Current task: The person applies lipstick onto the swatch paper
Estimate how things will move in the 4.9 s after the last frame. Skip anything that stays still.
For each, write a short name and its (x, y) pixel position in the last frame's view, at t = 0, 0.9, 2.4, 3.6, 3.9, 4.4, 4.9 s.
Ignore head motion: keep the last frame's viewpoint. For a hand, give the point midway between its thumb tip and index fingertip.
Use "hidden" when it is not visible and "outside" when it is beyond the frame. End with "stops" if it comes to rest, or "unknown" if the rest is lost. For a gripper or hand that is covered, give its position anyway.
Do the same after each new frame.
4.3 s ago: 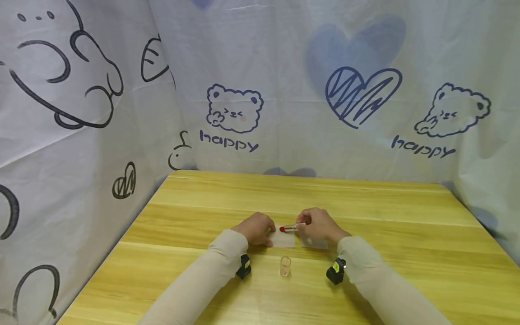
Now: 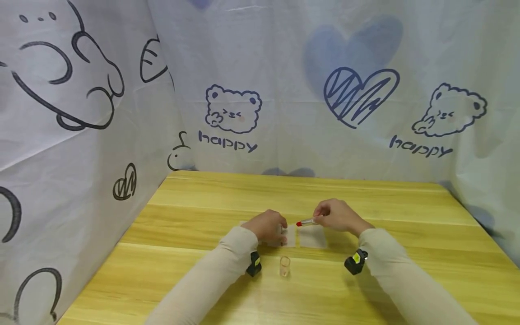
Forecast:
red lipstick in a silver tube: (311, 221) (323, 223) (323, 231) (324, 238) stops
left hand: (285, 231) (298, 240) stops
right hand: (309, 216) (320, 218) (321, 222) (322, 228) stops

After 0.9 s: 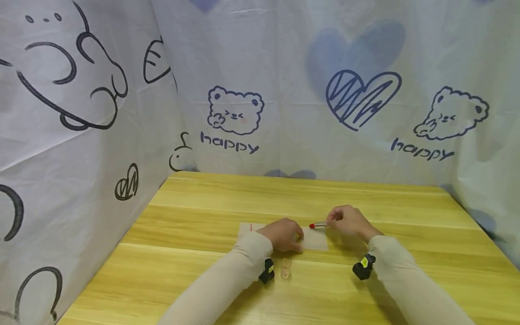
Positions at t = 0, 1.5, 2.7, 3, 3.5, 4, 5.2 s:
red lipstick in a silver tube: (324, 225) (325, 232) (326, 240) (327, 241) (327, 243) (327, 243) (323, 220)
right hand: (321, 220) (322, 224) (324, 230) (323, 232) (324, 234) (324, 233) (320, 215)

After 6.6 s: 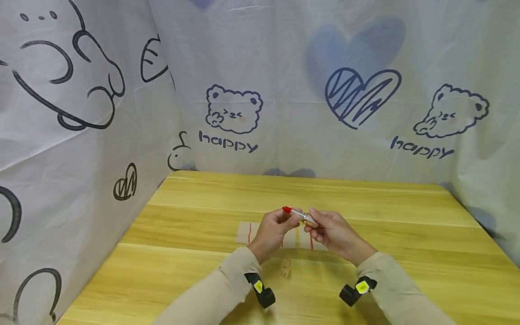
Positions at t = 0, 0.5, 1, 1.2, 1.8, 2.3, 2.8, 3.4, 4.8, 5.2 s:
red lipstick in a silver tube: (304, 217) (302, 216) (301, 215) (301, 214) (301, 214) (303, 214) (307, 216) (313, 225) (313, 233) (313, 231)
left hand: (297, 211) (295, 210) (294, 210) (293, 207) (293, 210) (295, 209) (295, 212) (286, 232) (286, 265) (283, 256)
right hand: (304, 212) (300, 212) (300, 212) (301, 208) (299, 211) (300, 213) (303, 216) (310, 223) (310, 231) (310, 229)

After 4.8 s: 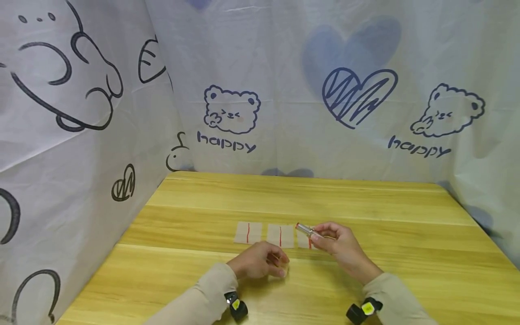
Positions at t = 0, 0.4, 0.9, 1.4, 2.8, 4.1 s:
red lipstick in a silver tube: (311, 232) (311, 230) (307, 228) (299, 234) (295, 235) (302, 237)
clear lipstick cap: (284, 267) (280, 262) (272, 235) (274, 235) (280, 236) (295, 232)
left hand: (284, 264) (281, 255) (278, 239) (280, 235) (285, 234) (278, 224)
right hand: (308, 230) (308, 229) (305, 225) (297, 230) stops

